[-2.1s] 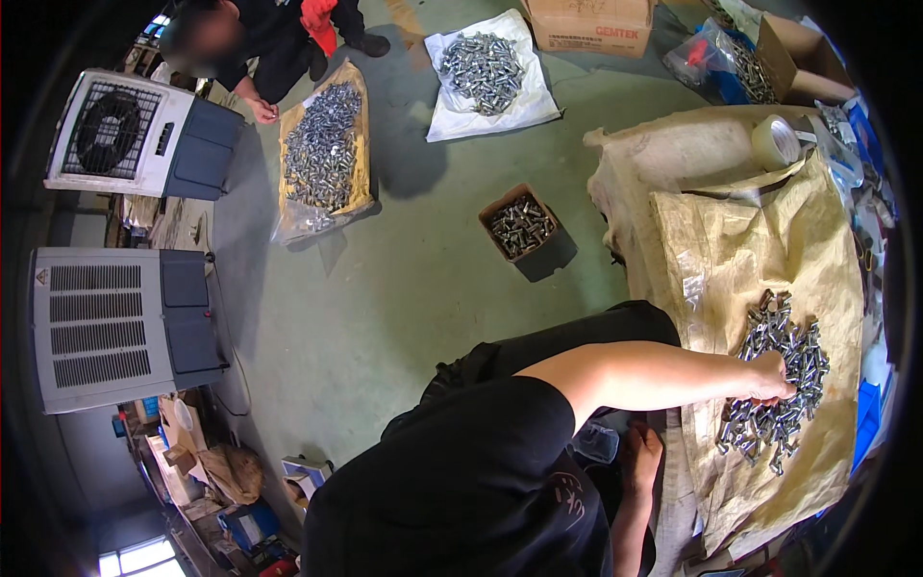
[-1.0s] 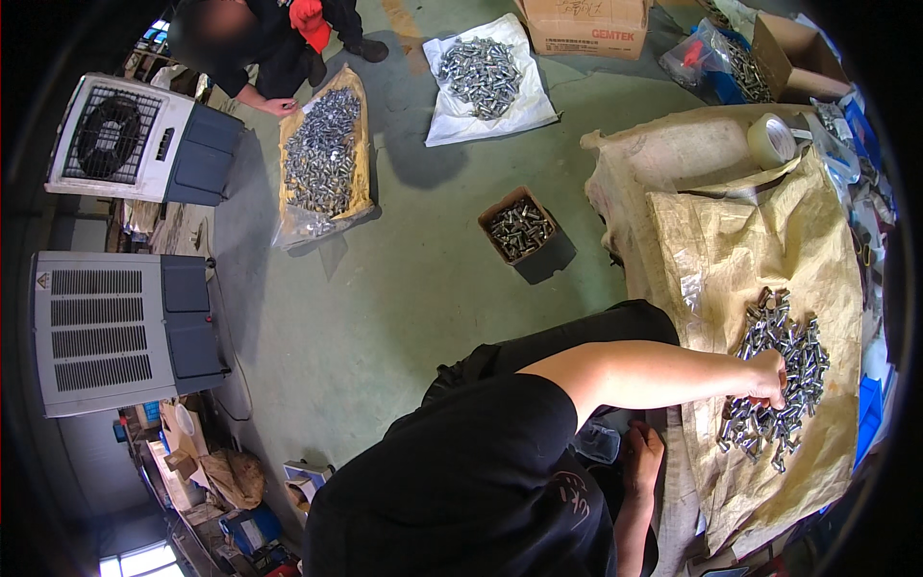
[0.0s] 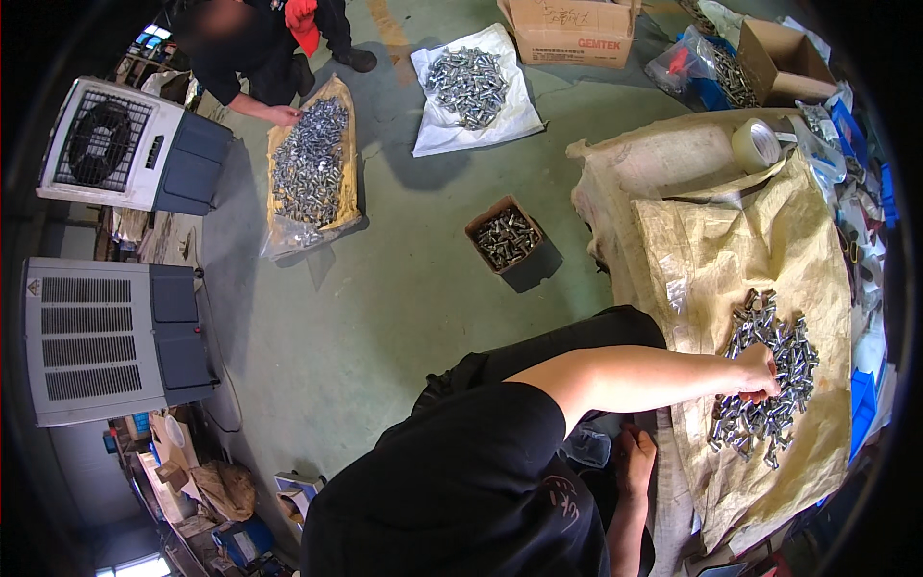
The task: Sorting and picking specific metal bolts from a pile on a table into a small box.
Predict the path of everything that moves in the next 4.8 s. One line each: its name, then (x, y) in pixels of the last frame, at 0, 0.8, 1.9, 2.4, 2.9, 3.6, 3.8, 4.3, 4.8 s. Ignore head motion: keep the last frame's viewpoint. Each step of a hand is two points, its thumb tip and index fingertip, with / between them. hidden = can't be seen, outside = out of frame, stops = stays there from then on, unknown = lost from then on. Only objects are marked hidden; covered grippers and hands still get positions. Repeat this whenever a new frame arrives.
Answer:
handful of silver bolts: (770, 379) (774, 374) (774, 375) (773, 376) (777, 377) (532, 235) (470, 263) hidden hidden
left hand: (774, 393)/(770, 379) (781, 379)/(770, 388) (782, 378)/(769, 389) (781, 378)/(767, 389) (784, 383)/(769, 390) (537, 209)/(538, 216) (467, 243)/(473, 248) (455, 236)/(455, 249) (694, 222)/(698, 212)
right hand: (624, 431)/(621, 425) (621, 432)/(617, 427) (622, 431)/(618, 426) (621, 432)/(618, 427) (621, 431)/(617, 424) (617, 434)/(614, 428) (624, 430)/(620, 424) (617, 435)/(613, 427) (600, 435)/(596, 429)

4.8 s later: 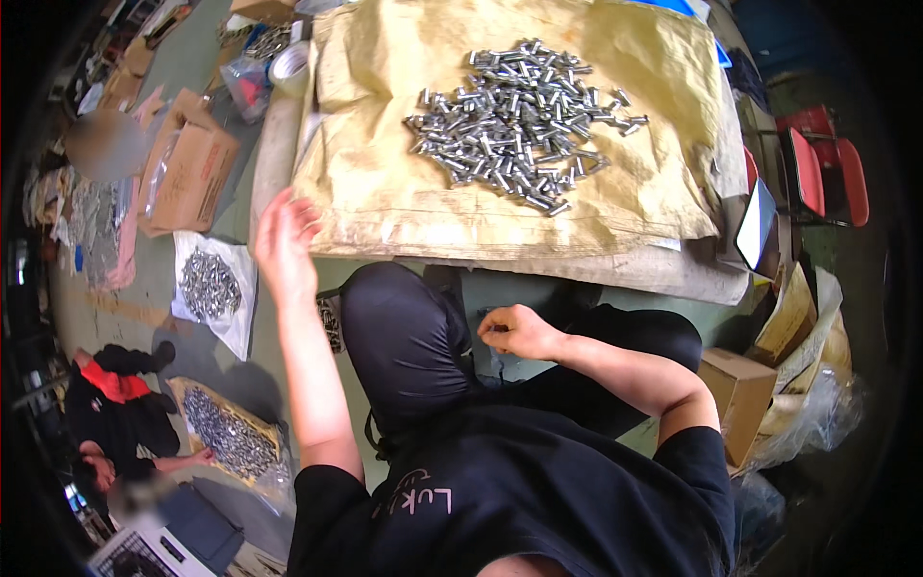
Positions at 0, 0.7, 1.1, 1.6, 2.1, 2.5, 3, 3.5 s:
handful of silver bolts: hidden hidden hidden hidden (512, 158) (548, 157) hidden hidden
left hand: (283, 207)/(287, 191) (526, 205)/(538, 179) (553, 204)/(555, 183) (568, 186)/(577, 166) (497, 137)/(521, 142) (561, 144)/(558, 151) (578, 158)/(587, 145) (544, 133)/(579, 122)
right hand: (486, 340)/(483, 339) (490, 349)/(486, 344) (485, 351)/(479, 347) (483, 355)/(480, 353) (480, 358)/(475, 354) stops

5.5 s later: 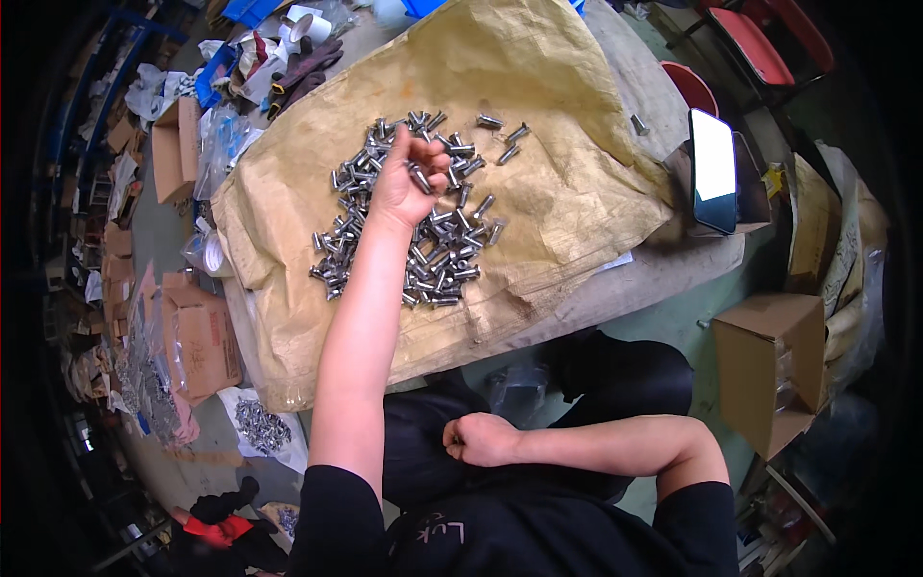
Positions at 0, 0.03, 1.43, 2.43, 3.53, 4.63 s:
handful of silver bolts: (420, 177) (432, 176) (415, 167) (399, 131) (373, 122) (361, 140)
left hand: (412, 128)/(431, 132) (420, 126)/(440, 132) (404, 123)/(422, 136) (413, 128)/(408, 115) (369, 97)/(373, 111) (354, 106)/(358, 115)

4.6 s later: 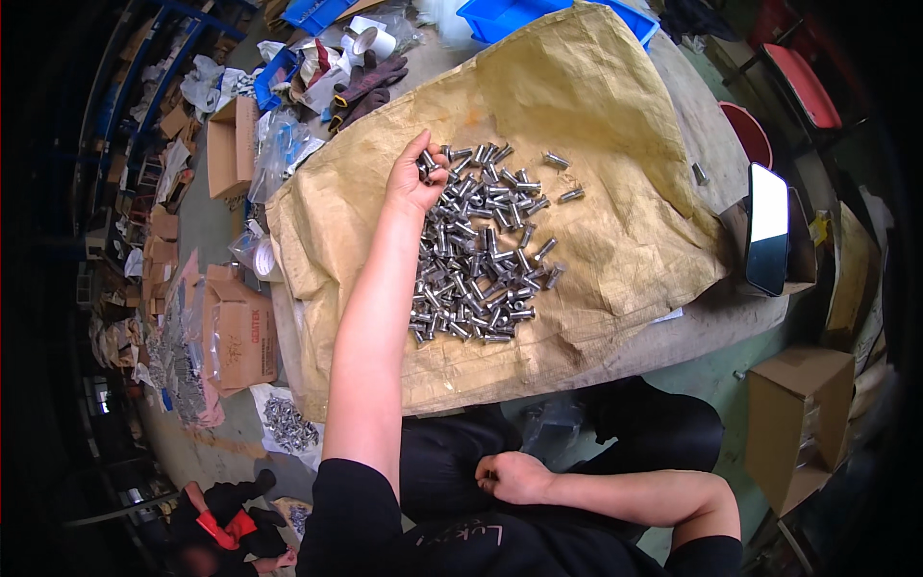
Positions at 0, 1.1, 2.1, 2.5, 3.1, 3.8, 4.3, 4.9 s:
handful of silver bolts: (427, 164) (404, 204) (429, 221) (395, 262) (423, 242) (382, 320) (430, 303) (432, 332)
left hand: (421, 129)/(425, 138) (386, 177)/(398, 170) (426, 235)/(438, 203) (404, 266)/(405, 245) (426, 248)/(424, 232) (387, 322)/(380, 304) (431, 306)/(428, 283) (439, 333)/(434, 304)
right hand: (483, 483)/(482, 479) (486, 480)/(486, 476) (490, 480)/(490, 474) (490, 476)/(491, 469) (491, 474)/(492, 468) stops

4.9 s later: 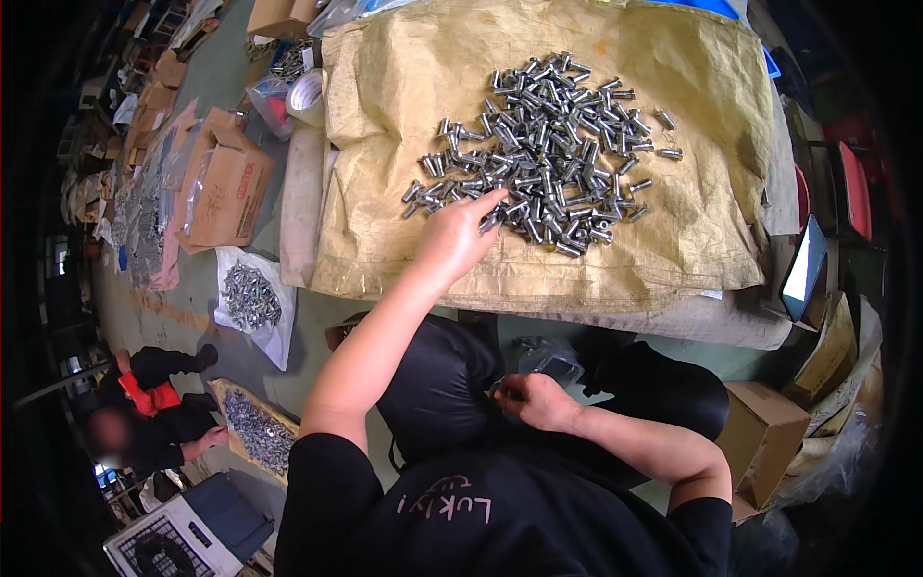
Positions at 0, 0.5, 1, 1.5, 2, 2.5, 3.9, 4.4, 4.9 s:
handful of silver bolts: (489, 222) (496, 262) (508, 269) (459, 193) (438, 194) (432, 189) (468, 198) (455, 190) (322, 353)
left hand: (496, 226)/(502, 193) (499, 268)/(518, 236) (504, 270)/(525, 243) (466, 196)/(460, 183) (453, 195)/(453, 182) (448, 186)/(445, 178) (502, 195)/(496, 188) (487, 187)/(479, 184) (307, 333)/(316, 337)
right hand: (503, 403)/(501, 395) (504, 399)/(502, 392) (505, 399)/(504, 391) (503, 401)/(502, 394) (504, 401)/(501, 393) (504, 400)/(501, 392) (501, 398)/(500, 392) (502, 396)/(501, 389) (519, 378)/(518, 371)

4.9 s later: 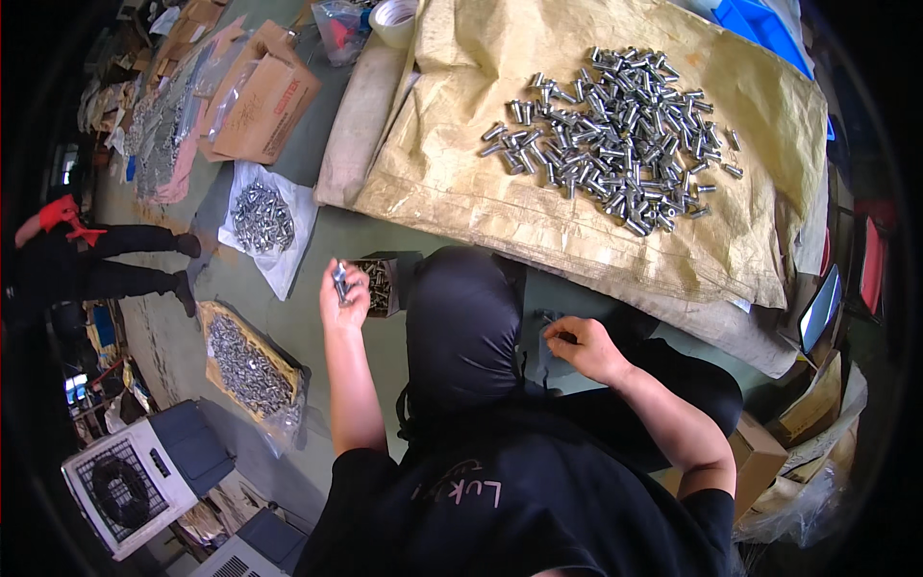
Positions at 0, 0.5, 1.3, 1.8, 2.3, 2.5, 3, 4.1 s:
handful of silver bolts: (340, 283) (370, 320) hidden hidden hidden hidden hidden hidden
handful of silver bolts: hidden hidden hidden (511, 163) (471, 158) (504, 162) (548, 177) (563, 177)
left hand: (328, 259)/(338, 264) (351, 305)/(358, 305) (409, 179)/(409, 167) (509, 174)/(512, 161) (445, 131)/(459, 140) (515, 153)/(511, 167) (544, 180)/(544, 171) (566, 187)/(561, 171)

